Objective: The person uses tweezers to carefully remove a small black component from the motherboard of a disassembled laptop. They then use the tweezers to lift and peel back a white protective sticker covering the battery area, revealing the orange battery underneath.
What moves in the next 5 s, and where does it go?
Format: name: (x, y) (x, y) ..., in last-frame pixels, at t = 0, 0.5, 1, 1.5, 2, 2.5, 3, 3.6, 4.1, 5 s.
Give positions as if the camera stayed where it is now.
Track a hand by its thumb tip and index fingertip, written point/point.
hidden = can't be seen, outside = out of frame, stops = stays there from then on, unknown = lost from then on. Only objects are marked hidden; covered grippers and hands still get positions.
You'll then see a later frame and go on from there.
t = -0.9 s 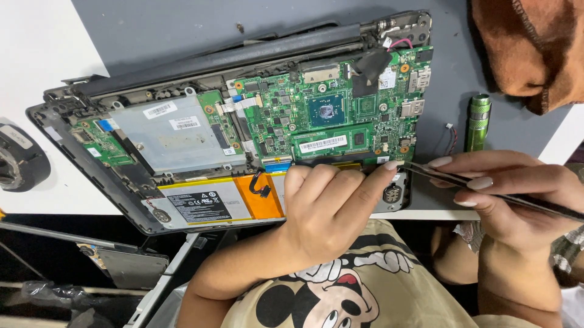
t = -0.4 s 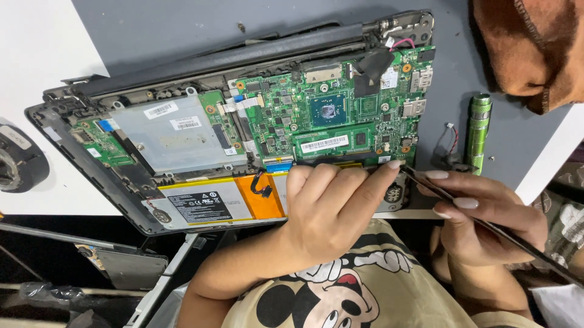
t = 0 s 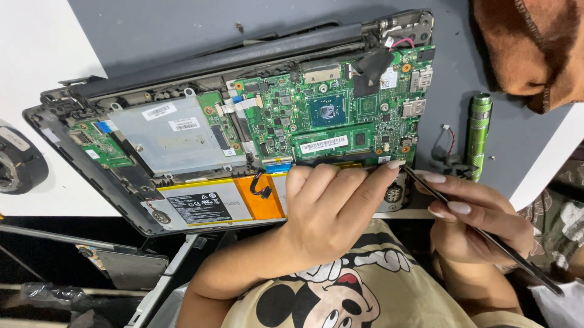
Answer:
black metal tweezers: (484, 232) (476, 239) (470, 246) (460, 246) (452, 253) (447, 255) (435, 243) (432, 248) (462, 255) (455, 243)
left hand: (386, 174)/(393, 163) (387, 175)/(394, 163) (384, 179)/(389, 163) (390, 171)/(385, 163) (380, 176)/(367, 189) (384, 179)/(375, 186) (367, 179)/(373, 186) (367, 177)/(370, 190) (357, 181)/(379, 183) (379, 179)/(406, 156)
right hand: (442, 208)/(450, 205) (449, 217)/(439, 195) (450, 216)/(429, 191) (428, 220)/(445, 209) (438, 218)/(423, 188) (419, 220)/(432, 221) (417, 215)/(428, 218) (410, 211)/(427, 218) (431, 220)/(450, 226) (428, 209)/(440, 216)

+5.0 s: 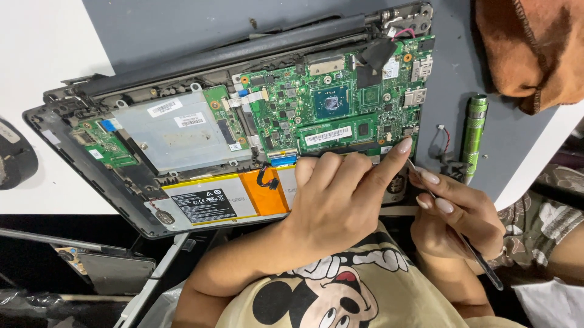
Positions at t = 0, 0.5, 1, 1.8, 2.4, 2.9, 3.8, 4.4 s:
black metal tweezers: (455, 228) (443, 232) (456, 229) (445, 231) (430, 233) (435, 231) (445, 232) (551, 273)
left hand: (380, 168)/(406, 144) (377, 171)/(403, 146) (385, 169)/(397, 140) (373, 172)/(402, 152) (374, 172)/(400, 151) (372, 172)/(403, 153) (376, 168)/(402, 150) (381, 232)/(393, 226)
right hand: (428, 196)/(440, 202) (425, 205)/(411, 177) (426, 201)/(443, 204) (416, 200)/(435, 208) (406, 204)/(422, 199) (407, 201)/(424, 194) (421, 198)/(433, 204) (501, 237)/(503, 220)

